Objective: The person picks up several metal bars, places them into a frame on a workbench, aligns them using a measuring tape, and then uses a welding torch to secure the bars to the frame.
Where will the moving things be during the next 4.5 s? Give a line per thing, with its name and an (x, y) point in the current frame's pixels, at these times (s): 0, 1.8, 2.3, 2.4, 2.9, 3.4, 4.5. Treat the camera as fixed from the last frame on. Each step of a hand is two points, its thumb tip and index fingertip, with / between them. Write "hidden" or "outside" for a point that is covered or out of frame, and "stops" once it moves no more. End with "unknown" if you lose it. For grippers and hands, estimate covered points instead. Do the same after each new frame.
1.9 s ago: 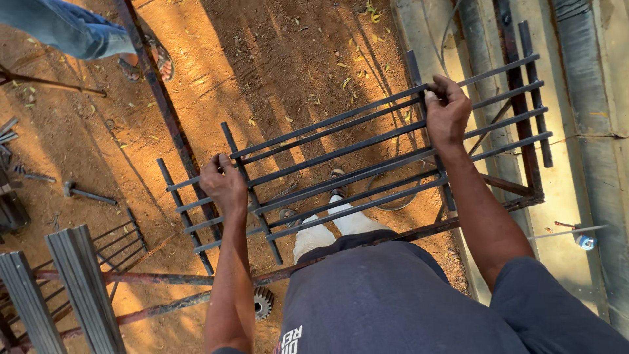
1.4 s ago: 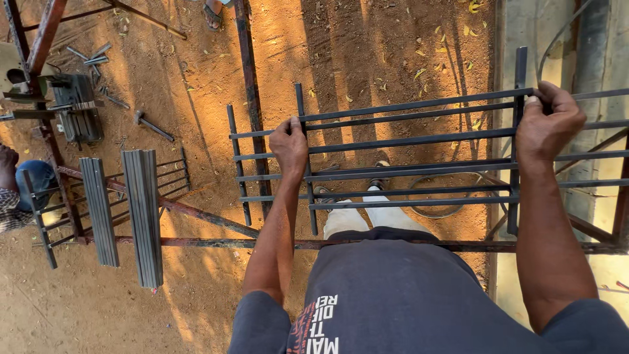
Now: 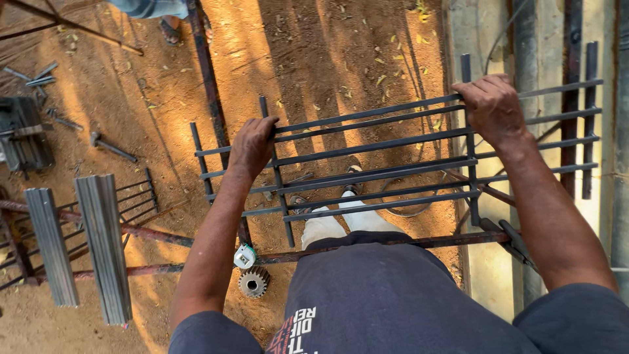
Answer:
short dark square metal bar: (369, 113) (377, 90) stops
short dark square metal bar: hidden hidden hidden hidden (108, 241) (314, 208) (387, 202)
left hand: (277, 127)/(277, 115) (109, 244)/(106, 248) (119, 241)/(110, 245) (113, 242)/(115, 243) (121, 243)/(115, 251) (310, 208)/(301, 205) (346, 210)/(344, 205)

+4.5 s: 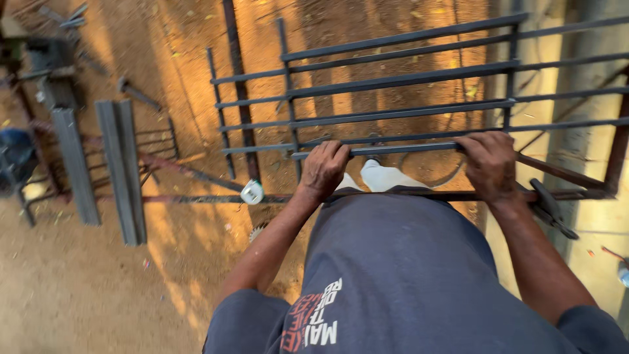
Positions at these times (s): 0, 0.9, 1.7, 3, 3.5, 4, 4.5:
left hand: (350, 154)/(348, 149) (289, 155)/(278, 151) (293, 154)/(290, 153) (307, 155)/(306, 144) (311, 150)/(312, 135) (222, 158)/(206, 146) (106, 181)/(95, 186)
right hand: (466, 144)/(460, 140) (526, 140)/(535, 127) (515, 139)/(520, 133) (509, 139)/(507, 130) (514, 131)/(504, 118) unknown

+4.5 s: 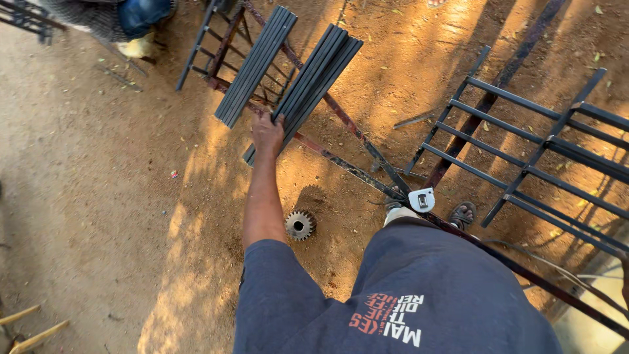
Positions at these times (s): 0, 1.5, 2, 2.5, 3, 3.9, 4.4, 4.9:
short dark square metal bar: hidden (293, 85) (487, 185) (608, 226) outside outside outside outside
short dark square metal bar: hidden hidden (496, 193) outside outside outside stops
left hand: (289, 107)/(270, 104) (295, 95)/(285, 109) (462, 188)/(452, 180) (534, 192)/(534, 192) (541, 189)/(552, 187) (598, 170)/(599, 162) (590, 170)/(592, 160) (586, 168)/(589, 153)
right hand: (601, 253)/(613, 240) (604, 261)/outside (580, 220)/(592, 211) outside outside outside outside outside

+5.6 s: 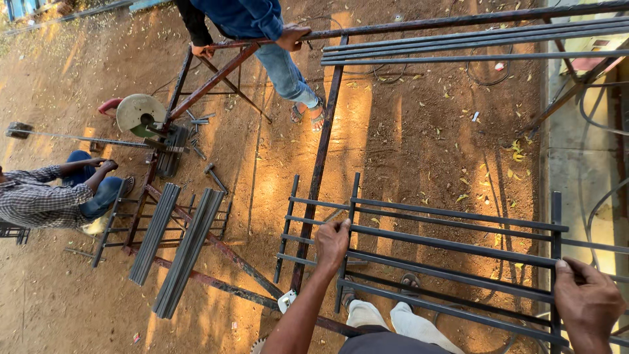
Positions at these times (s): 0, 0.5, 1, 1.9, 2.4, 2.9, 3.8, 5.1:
short dark square metal bar: (452, 245) (453, 245) (449, 247) (452, 252) (417, 244) (452, 251) (449, 250) (455, 250)
left hand: (346, 222)/(345, 230) (350, 224)/(348, 231) (347, 230)/(337, 232) (348, 228)/(340, 227) (352, 225)/(342, 219) (344, 220)/(344, 220) (364, 229)/(367, 228) (360, 244)/(367, 227)

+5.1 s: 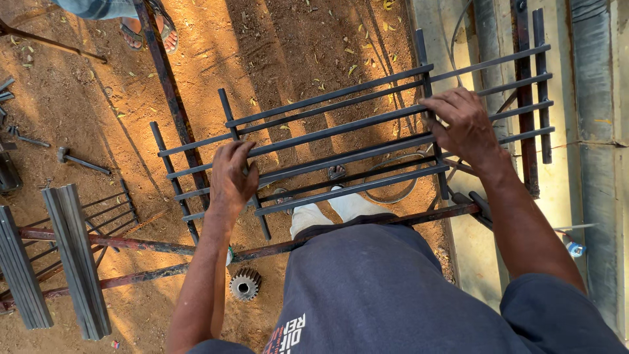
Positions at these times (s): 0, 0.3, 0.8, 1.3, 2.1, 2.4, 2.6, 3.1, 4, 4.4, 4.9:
left hand: (255, 163)/(253, 141) (274, 187)/(271, 171) (269, 178)/(269, 171) (269, 182)/(265, 171) (245, 184)/(238, 179) (241, 184)/(237, 179) (242, 184)/(238, 177) (241, 186)/(237, 177) (240, 192)/(237, 184) (253, 187)/(251, 176) (256, 182)/(255, 176)
right hand: (425, 121)/(424, 104) (422, 149)/(416, 134) (421, 141)/(416, 132) (424, 144)/(419, 129) (455, 138)/(456, 125) (456, 137)/(456, 127) (459, 137)/(459, 129) (457, 138)/(456, 131) (446, 138)/(445, 128) (434, 135)/(432, 127) (432, 134)/(424, 129)

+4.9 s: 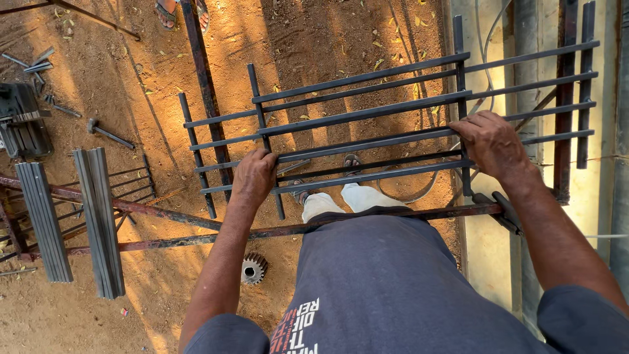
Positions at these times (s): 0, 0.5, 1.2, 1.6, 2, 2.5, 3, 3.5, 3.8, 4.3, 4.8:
left hand: (276, 162)/(275, 156) (280, 167)/(273, 152) (274, 134)/(270, 130) (272, 132)/(271, 128) (260, 116)/(255, 85) (268, 105)/(269, 95) (269, 98)/(270, 95) (270, 100)/(273, 87) (275, 99)/(274, 89) (265, 108)/(272, 78) (308, 201)/(300, 180)
right hand: (458, 128)/(450, 123) (453, 140)/(452, 120) (447, 96)/(440, 84) (447, 101)/(441, 88) (458, 75)/(457, 43) (453, 65)/(447, 46) (451, 65)/(449, 53) (458, 66)/(455, 47) (455, 60)/(452, 46) (460, 67)/(455, 46) (455, 182)/(454, 163)

